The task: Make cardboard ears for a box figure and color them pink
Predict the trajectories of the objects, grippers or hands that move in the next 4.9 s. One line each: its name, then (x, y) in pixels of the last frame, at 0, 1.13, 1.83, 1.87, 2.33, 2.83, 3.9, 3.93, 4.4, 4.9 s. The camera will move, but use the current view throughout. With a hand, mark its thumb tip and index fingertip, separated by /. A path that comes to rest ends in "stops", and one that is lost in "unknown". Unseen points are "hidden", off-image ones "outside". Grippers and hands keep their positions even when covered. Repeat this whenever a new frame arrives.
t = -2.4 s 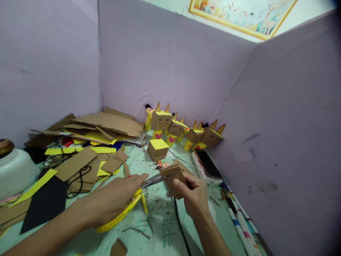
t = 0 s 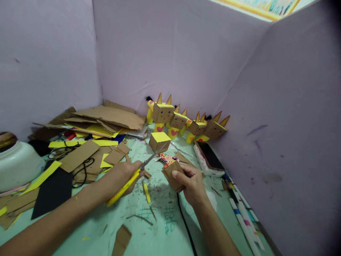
scissors with yellow and red handles: hidden (124, 160) (131, 169) (131, 169) (138, 162) (143, 183) (142, 182) (142, 182) (142, 182) hidden
folded brown cardboard piece: (174, 176) (155, 168) (162, 169) (162, 169) (179, 163) (182, 161) (177, 164) stops
right hand: (172, 173)/(168, 172) (156, 181)/(155, 168) (161, 172)/(162, 165) (161, 172)/(162, 165) (177, 165)/(180, 163) (181, 165)/(184, 162) (176, 168)/(177, 164) (176, 168)/(177, 164) (176, 168)/(179, 166) (176, 168)/(179, 167)

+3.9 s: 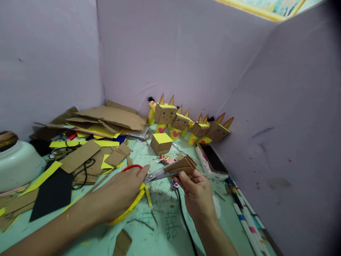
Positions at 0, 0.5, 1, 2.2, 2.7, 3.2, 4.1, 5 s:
scissors with yellow and red handles: (143, 184) (143, 184) hidden (142, 184) (141, 185) (141, 188) hidden (135, 167)
folded brown cardboard piece: (180, 166) (182, 167) (181, 167) (173, 172) (173, 173) (174, 173) (175, 174) (153, 184)
left hand: (133, 185)/(149, 169) (137, 184)/(150, 177) unknown
right hand: (179, 171)/(180, 167) (179, 171)/(182, 168) (179, 171)/(182, 169) (170, 178)/(170, 175) (171, 179)/(171, 173) (172, 177)/(172, 173) (175, 177)/(176, 177) (152, 199)/(155, 188)

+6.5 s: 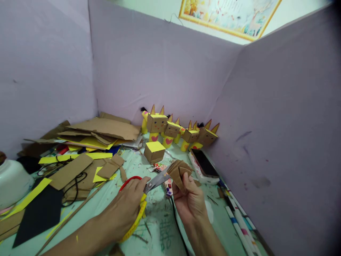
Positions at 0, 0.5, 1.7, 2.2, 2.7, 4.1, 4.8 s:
scissors with yellow and red handles: (144, 194) (144, 197) (138, 199) (121, 176) (135, 195) (140, 199) (140, 200)
folded brown cardboard piece: (180, 173) (178, 174) (173, 176) (174, 175) (178, 174) (169, 179) (168, 180)
long tapered cardboard offcut: hidden (164, 184) (157, 189) outside stops
left hand: (139, 201)/(152, 181) (146, 202)/(156, 182) (145, 201)/(147, 198) (133, 176)/(133, 172) (143, 196)/(150, 191) (138, 204)/(150, 191) unknown
right hand: (183, 171)/(183, 168) (177, 175)/(177, 173) (172, 177)/(172, 173) (174, 176)/(173, 177) (177, 175)/(179, 173) (170, 180)/(173, 174) (167, 181)/(171, 175)

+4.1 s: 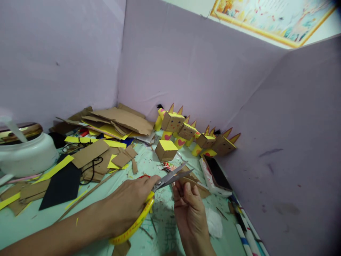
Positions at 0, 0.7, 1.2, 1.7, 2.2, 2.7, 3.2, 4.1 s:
scissors with yellow and red handles: (151, 193) (151, 194) (150, 194) (145, 178) (150, 181) (148, 174) (150, 185) hidden
folded brown cardboard piece: (184, 181) (183, 181) (183, 181) (179, 182) (163, 192) (166, 185) (195, 175) (187, 178)
right hand: (186, 182)/(188, 176) (183, 182)/(185, 177) (182, 182)/(184, 178) (178, 183)/(178, 179) (160, 195)/(158, 195) (162, 190)/(163, 183) (194, 178)/(196, 175) (186, 182)/(186, 174)

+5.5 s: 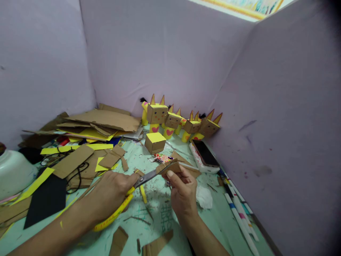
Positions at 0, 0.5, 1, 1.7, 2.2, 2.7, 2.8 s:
scissors with yellow and red handles: (132, 188) (131, 187) (133, 184) (133, 175) stops
folded brown cardboard piece: (170, 169) (166, 170) (164, 171) (155, 175) stops
left hand: (127, 184)/(139, 183) (129, 183)/(140, 178) (133, 184)/(137, 182) (149, 183)/(145, 171) stops
right hand: (168, 170)/(168, 164) (164, 173)/(163, 167) (162, 172)/(162, 168) (153, 178)/(154, 172) (152, 179)/(152, 176) stops

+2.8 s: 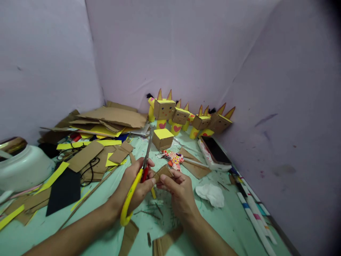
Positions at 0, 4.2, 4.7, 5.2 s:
scissors with yellow and red handles: (142, 171) (138, 169) (147, 179) (147, 183)
folded brown cardboard piece: (163, 174) (170, 171) (175, 169) (175, 171)
left hand: (158, 178)/(153, 168) (145, 168)/(147, 163) (140, 181)/(154, 169) (139, 182)/(154, 175)
right hand: (160, 175)/(159, 173) (170, 173)/(168, 167) (173, 170)/(170, 164) (172, 173)/(167, 169)

